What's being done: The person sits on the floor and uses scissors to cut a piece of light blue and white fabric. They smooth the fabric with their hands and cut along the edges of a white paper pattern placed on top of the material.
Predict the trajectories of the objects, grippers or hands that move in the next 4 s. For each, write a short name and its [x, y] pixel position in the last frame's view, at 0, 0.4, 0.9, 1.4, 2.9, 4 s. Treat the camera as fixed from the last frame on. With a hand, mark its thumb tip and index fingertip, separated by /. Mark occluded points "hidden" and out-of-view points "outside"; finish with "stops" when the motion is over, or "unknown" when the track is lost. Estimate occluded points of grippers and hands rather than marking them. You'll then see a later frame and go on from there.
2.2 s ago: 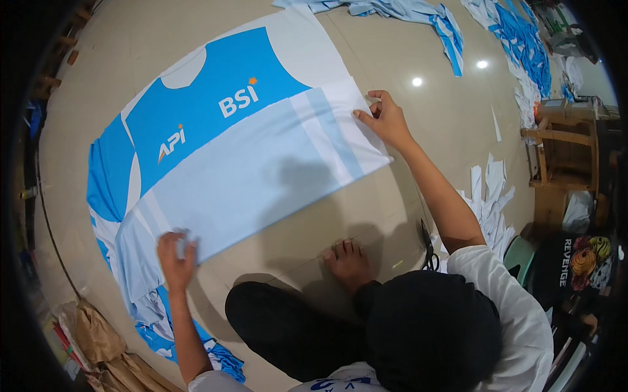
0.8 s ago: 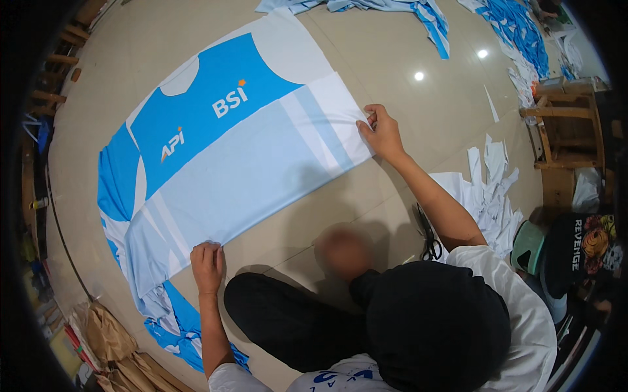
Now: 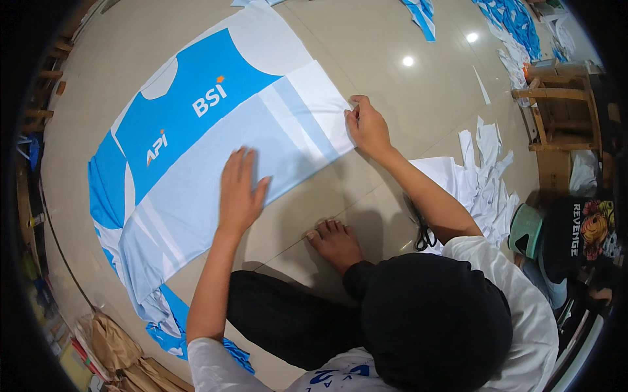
blue and white printed jersey fabric: [207, 140] [207, 139] [206, 140] [208, 139] [205, 155] [207, 150]
left hand: [265, 179]/[252, 150] [314, 148]/[295, 117] unknown
right hand: [348, 115]/[353, 102] [350, 114]/[353, 102] [349, 116]/[351, 103] [293, 105]/[294, 81] [309, 96]/[307, 73] [330, 92]/[335, 71]

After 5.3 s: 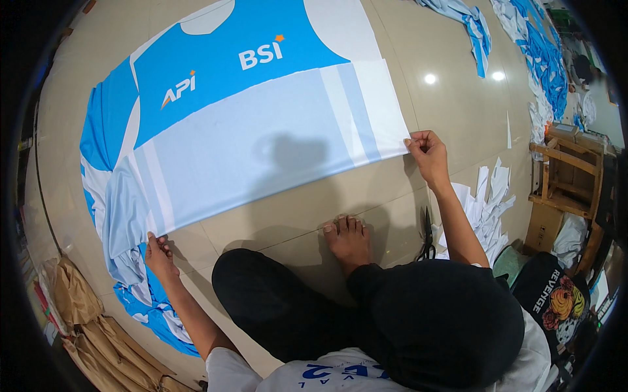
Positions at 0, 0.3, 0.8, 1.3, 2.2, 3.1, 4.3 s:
left hand: [149, 232]/[157, 238] [154, 230]/[164, 237] [163, 231]/[170, 236] [147, 213]/[135, 213] [270, 120]/[265, 95] [126, 157]/[128, 144] [121, 157]/[113, 143]
right hand: [406, 140]/[412, 138] [403, 143]/[409, 139] [411, 142]/[415, 132] [409, 119]/[411, 106] [379, 67]/[381, 65] [364, 83]/[360, 69] [363, 82]/[360, 68]

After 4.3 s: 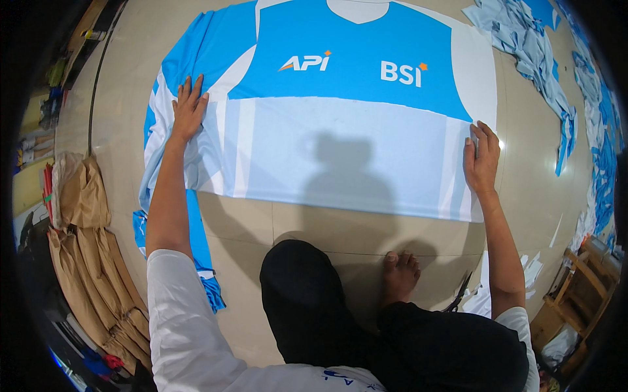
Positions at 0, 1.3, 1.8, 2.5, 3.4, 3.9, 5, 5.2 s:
blue and white printed jersey fabric: [334, 107] [334, 107] [346, 107] [350, 102] stops
black scissors: [459, 294] [459, 294] [459, 294] [459, 294] [462, 299] [464, 304] [451, 264] [449, 265]
left hand: [205, 93]/[202, 76] [262, 47]/[254, 27] [266, 50]/[251, 31] [439, 191]/[439, 156] [438, 191]/[439, 158] [440, 189]/[437, 156] [459, 144]/[456, 111] unknown
right hand: [471, 140]/[473, 126] [470, 139]/[473, 125] [482, 126]/[488, 111] [457, 188]/[475, 170] [372, 259]/[375, 244] [380, 262]/[385, 253] [434, 276]/[430, 282] [433, 272]/[429, 281]

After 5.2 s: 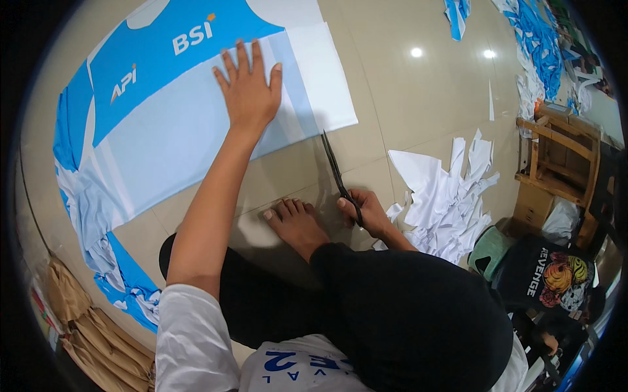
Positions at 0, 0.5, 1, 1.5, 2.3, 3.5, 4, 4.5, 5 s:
black scissors: [341, 186] [336, 171] [330, 172] [332, 168] [332, 167] [329, 155] [327, 150] [323, 140] [321, 132]
right hand: [337, 200]/[343, 211] [330, 187]/[339, 200] [325, 189]/[334, 203] [327, 184]/[334, 198] [326, 185]/[335, 199] [322, 171]/[335, 186] [321, 167]/[334, 181] [317, 159]/[331, 172] [317, 150]/[327, 164]

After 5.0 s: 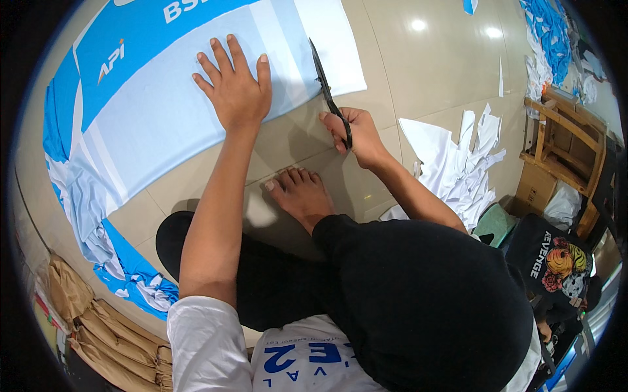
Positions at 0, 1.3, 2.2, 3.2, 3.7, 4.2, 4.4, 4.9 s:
black scissors: [328, 96] [323, 80] [320, 66] [313, 44] [312, 43] [312, 38] stops
right hand: [323, 117]/[333, 131] [314, 96]/[327, 113] [310, 83]/[326, 96] [302, 60]/[317, 75] [301, 58]/[315, 72] [301, 55]/[317, 68] stops

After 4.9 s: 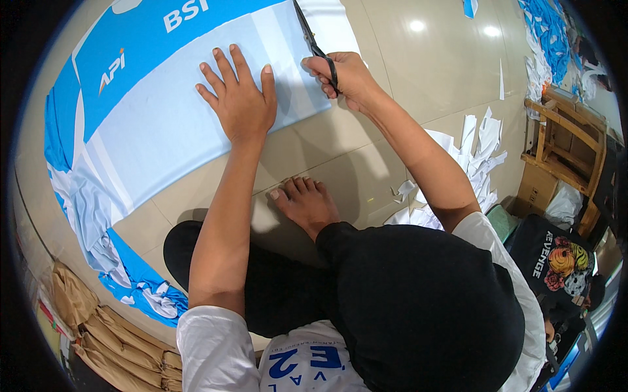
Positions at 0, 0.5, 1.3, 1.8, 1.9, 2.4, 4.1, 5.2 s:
black scissors: [315, 46] [314, 46] [342, 19] [345, 10] [344, 10] [346, 9] [341, 9] [333, 12]
right hand: [304, 65]/[319, 75] [305, 64]/[320, 74] [348, 34]/[366, 42] [355, 24]/[371, 28] [354, 23]/[370, 28] [358, 20]/[368, 26] [351, 22]/[366, 27] [344, 27]/[359, 31]

